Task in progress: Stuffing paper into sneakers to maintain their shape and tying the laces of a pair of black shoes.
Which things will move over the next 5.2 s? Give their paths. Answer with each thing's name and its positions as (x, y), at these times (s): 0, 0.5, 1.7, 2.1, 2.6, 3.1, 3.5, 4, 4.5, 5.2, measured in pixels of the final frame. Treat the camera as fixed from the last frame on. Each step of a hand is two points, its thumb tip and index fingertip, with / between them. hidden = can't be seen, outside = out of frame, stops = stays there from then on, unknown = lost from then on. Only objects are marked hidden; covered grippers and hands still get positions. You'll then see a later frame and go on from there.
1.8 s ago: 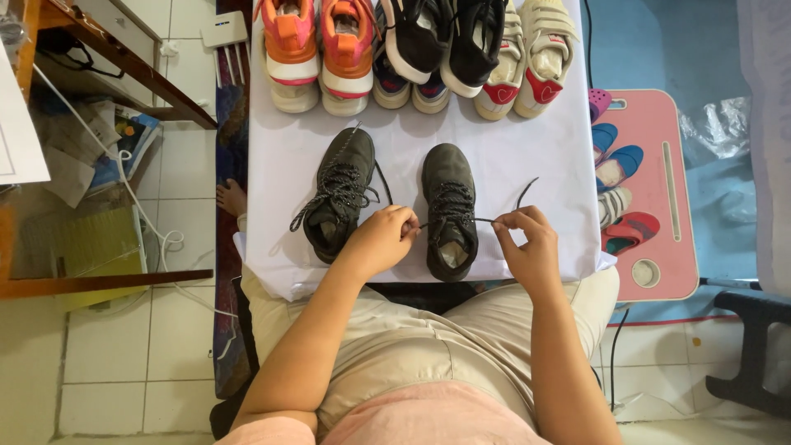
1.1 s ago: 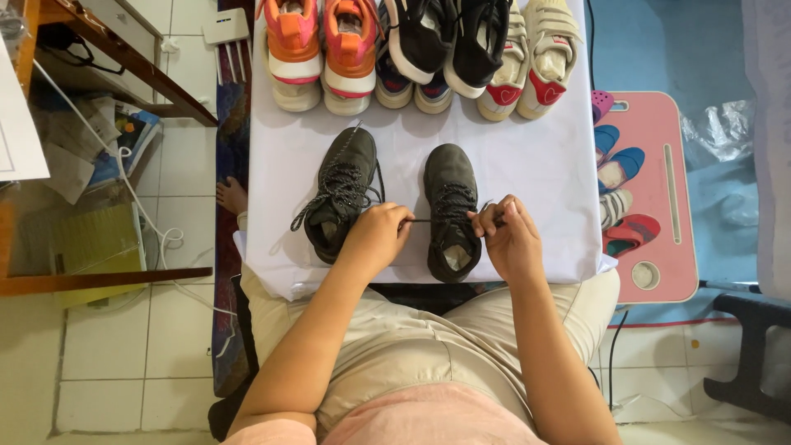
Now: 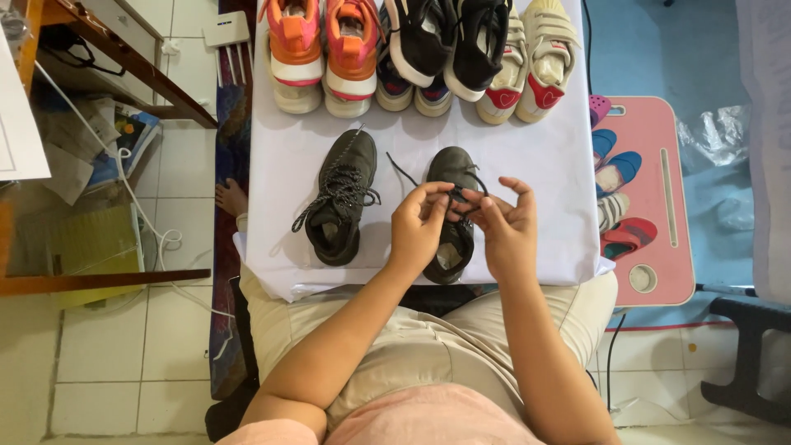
left hand: (445, 199)/(453, 189) (445, 207)/(443, 200) (445, 209)/(441, 209) (442, 223)/(443, 219) (442, 232)/(441, 225) (430, 231)/(425, 231) (408, 211)/(410, 225) (356, 174)/(356, 203) (433, 231)/(436, 218) (407, 227)/(403, 229)
right hand: (486, 200)/(504, 181) (458, 211)/(454, 206) (447, 218)/(452, 224) (451, 214)/(456, 223) (449, 216)/(456, 227) (447, 215)/(455, 228) (450, 214)/(456, 227) (454, 216)/(459, 227) (472, 215)/(473, 215) (504, 222)/(503, 222)

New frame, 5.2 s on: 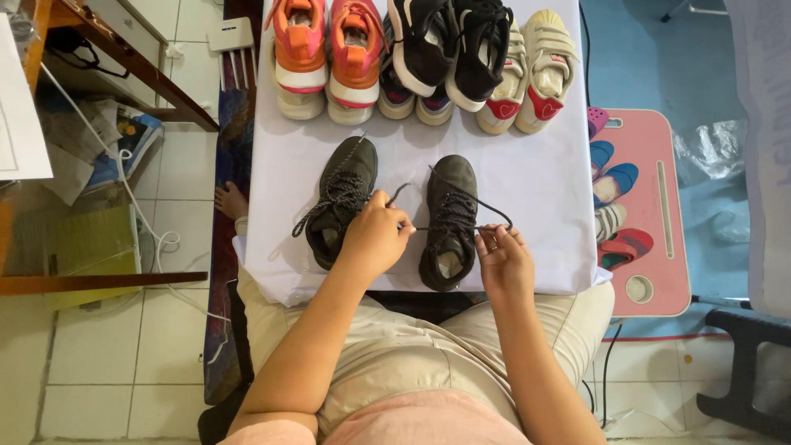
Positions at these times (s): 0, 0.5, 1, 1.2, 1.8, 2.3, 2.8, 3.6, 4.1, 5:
left hand: (408, 233)/(404, 235) (416, 227)/(413, 196) (432, 230)/(428, 235) (428, 227)/(426, 230) (423, 232)/(435, 213) (433, 228)/(428, 229) (426, 227)/(420, 230) (415, 227)/(420, 228) (406, 225)/(409, 224) (449, 210)/(462, 210)
right hand: (504, 230)/(503, 230) (502, 245)/(497, 260) (468, 234)/(465, 226) (475, 232)/(474, 232) (477, 241)/(470, 235) (468, 235)/(465, 232) (482, 240)/(481, 239) (496, 220)/(493, 239) (494, 219)/(486, 236) (483, 218)/(477, 234)

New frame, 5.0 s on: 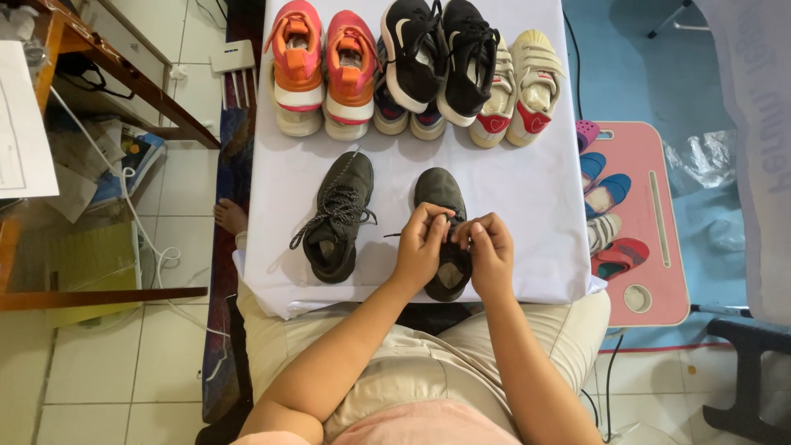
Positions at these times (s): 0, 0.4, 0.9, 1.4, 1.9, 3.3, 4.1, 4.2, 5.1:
left hand: (442, 216)/(455, 216) (451, 220)/(462, 219) (448, 218)/(461, 217) (444, 216)/(456, 216) (446, 218)/(456, 213) (444, 228)/(439, 229) (438, 237)/(447, 225) (436, 238)/(445, 226) (434, 234)/(434, 244)
right hand: (475, 224)/(470, 240) (470, 220)/(457, 234) (462, 232)/(451, 230) (452, 239)/(452, 228) (447, 241)/(451, 238) (447, 237)/(452, 234) stops

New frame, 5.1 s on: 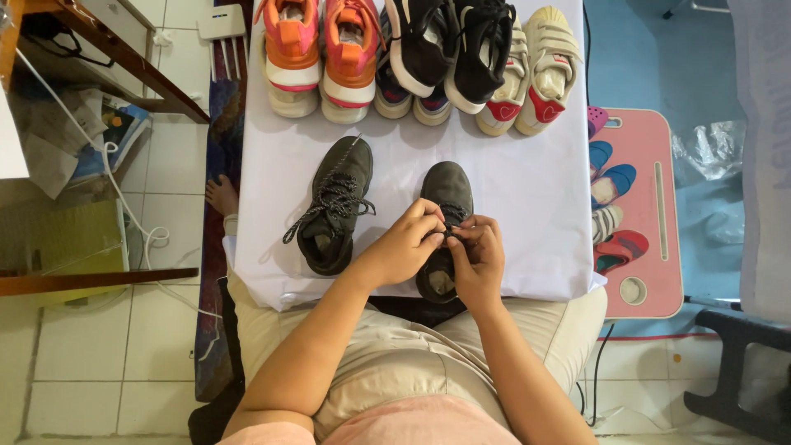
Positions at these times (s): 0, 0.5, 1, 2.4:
left hand: (438, 236)/(437, 247) (442, 248)/(440, 244) (446, 245)/(446, 238) (454, 245)/(448, 238)
right hand: (452, 237)/(455, 238) (452, 236)/(456, 237) (456, 235)/(457, 236) (467, 232)/(467, 233)

